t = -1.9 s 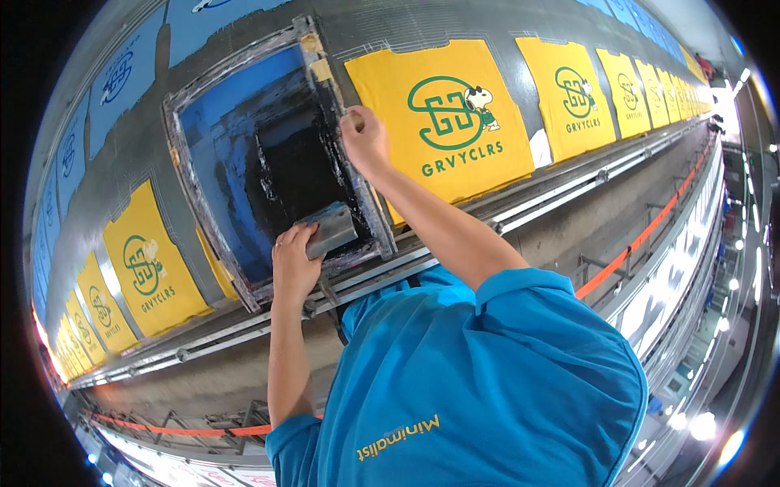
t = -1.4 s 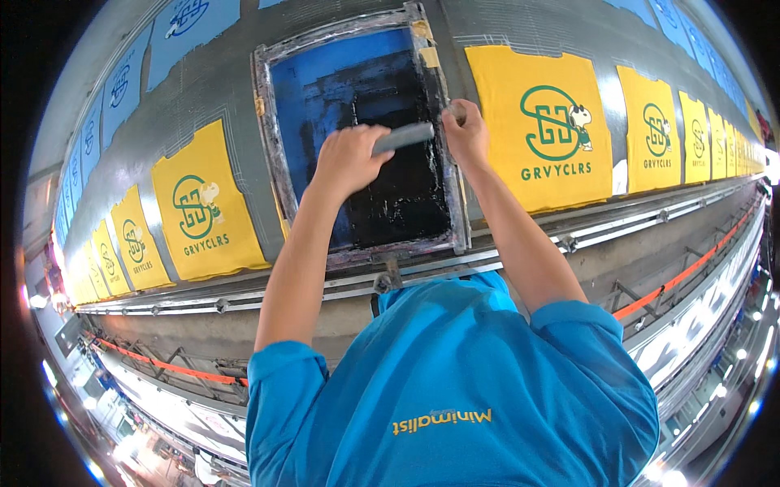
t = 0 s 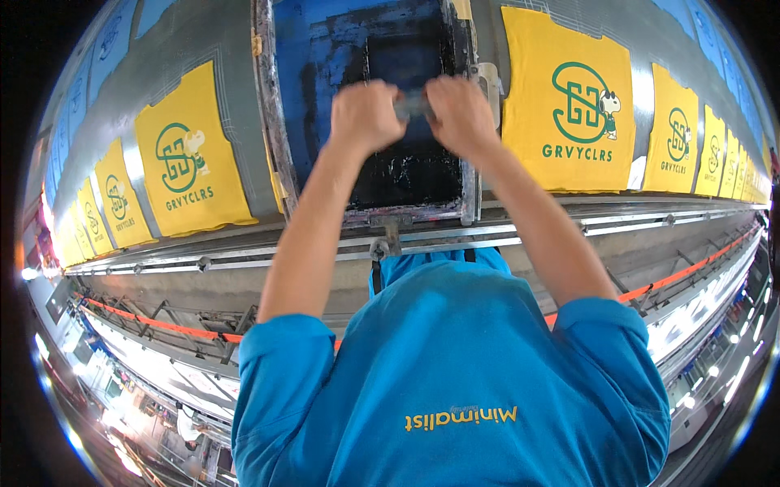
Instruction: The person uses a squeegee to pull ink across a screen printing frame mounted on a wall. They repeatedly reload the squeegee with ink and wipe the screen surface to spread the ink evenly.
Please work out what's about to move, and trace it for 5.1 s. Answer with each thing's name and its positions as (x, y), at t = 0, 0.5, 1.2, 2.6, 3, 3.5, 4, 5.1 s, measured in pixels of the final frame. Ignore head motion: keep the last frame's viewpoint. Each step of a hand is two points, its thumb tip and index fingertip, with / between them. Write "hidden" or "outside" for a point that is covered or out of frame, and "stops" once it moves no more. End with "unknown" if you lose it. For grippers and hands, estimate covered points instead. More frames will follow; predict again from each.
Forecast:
screen printing frame with blue mesh: (368, 97) (368, 97) (350, 92) (223, 132) stops
grey metal squeegee: (412, 106) (411, 82) (406, 176) (212, 106) (209, 105) (205, 104) (231, 178) (228, 136)
left hand: (400, 117)/(396, 105) (400, 101)/(397, 84) (385, 210)/(392, 170) (205, 119)/(207, 103) (203, 116)/(202, 102) (207, 112)/(205, 102) (225, 194)/(230, 171) (220, 151)/(222, 136)
right hand: (432, 111)/(433, 100) (476, 61)/(478, 62) (466, 35)/(472, 33) (256, 112)/(270, 100) (243, 113)/(259, 98) (210, 107)/(222, 88) (235, 179)/(233, 175) (267, 100)/(279, 90)

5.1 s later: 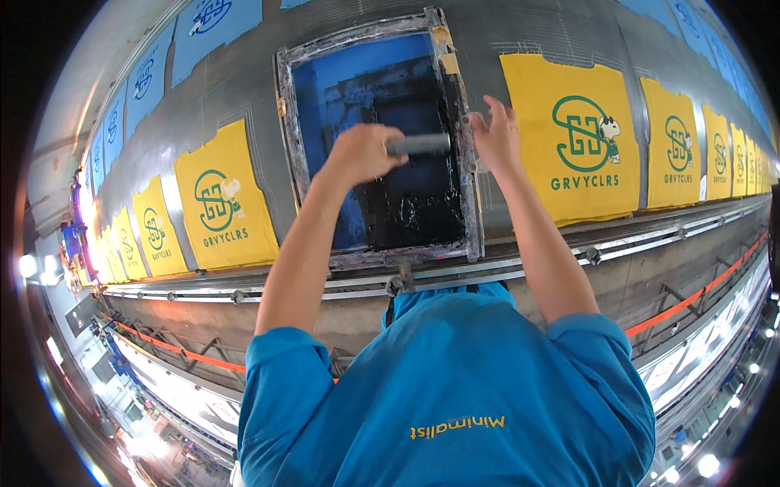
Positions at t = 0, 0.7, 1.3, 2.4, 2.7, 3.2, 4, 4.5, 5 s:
screen printing frame with blue mesh: (380, 144) (360, 151) (234, 190) (214, 201) (214, 201) (214, 201) (237, 190) (187, 207) (166, 219)
grey metal squeegee: (414, 145) (401, 228) (255, 248) (251, 216) (238, 206) (252, 239) (260, 236) (208, 256) (163, 253)
left hand: (403, 160)/(401, 144) (379, 255)/(390, 225) (248, 265)/(248, 244) (248, 235)/(246, 217) (240, 218)/(238, 209) (251, 251)/(249, 234) (249, 254)/(256, 233) (207, 267)/(204, 254) (158, 256)/(166, 257)
right hand: (471, 114)/(480, 106) (448, 100)/(454, 97) (279, 156)/(285, 149) (260, 223)/(254, 217) (242, 212)/(242, 205) (261, 243)/(255, 236) (278, 158)/(291, 146) (208, 179)/(216, 168) (182, 199)/(187, 190)

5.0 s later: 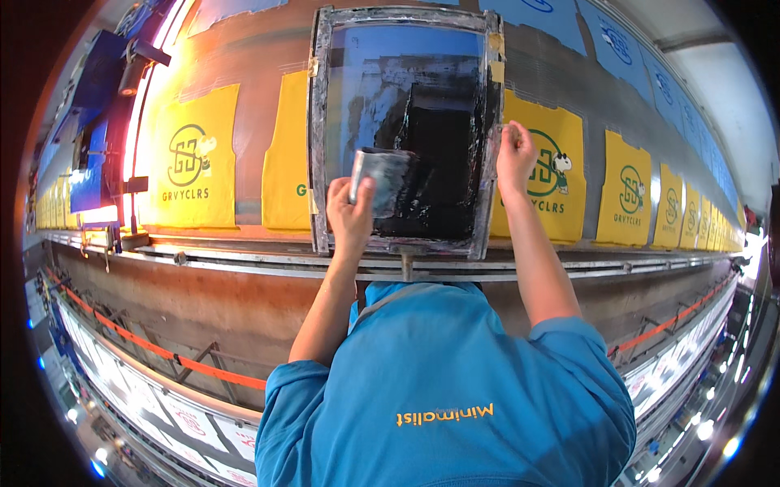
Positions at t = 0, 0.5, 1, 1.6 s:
screen printing frame with blue mesh: (406, 131) (434, 122) (313, 159) (355, 269)
grey metal squeegee: (381, 183) (328, 151) (181, 235) hidden
left hand: (372, 181)/(365, 194) (296, 141)/(304, 137) (176, 245)/(131, 189) unknown
right hand: (506, 128)/(511, 123) (546, 137)/(541, 135) (486, 259)/(471, 268) (451, 295)/(446, 311)

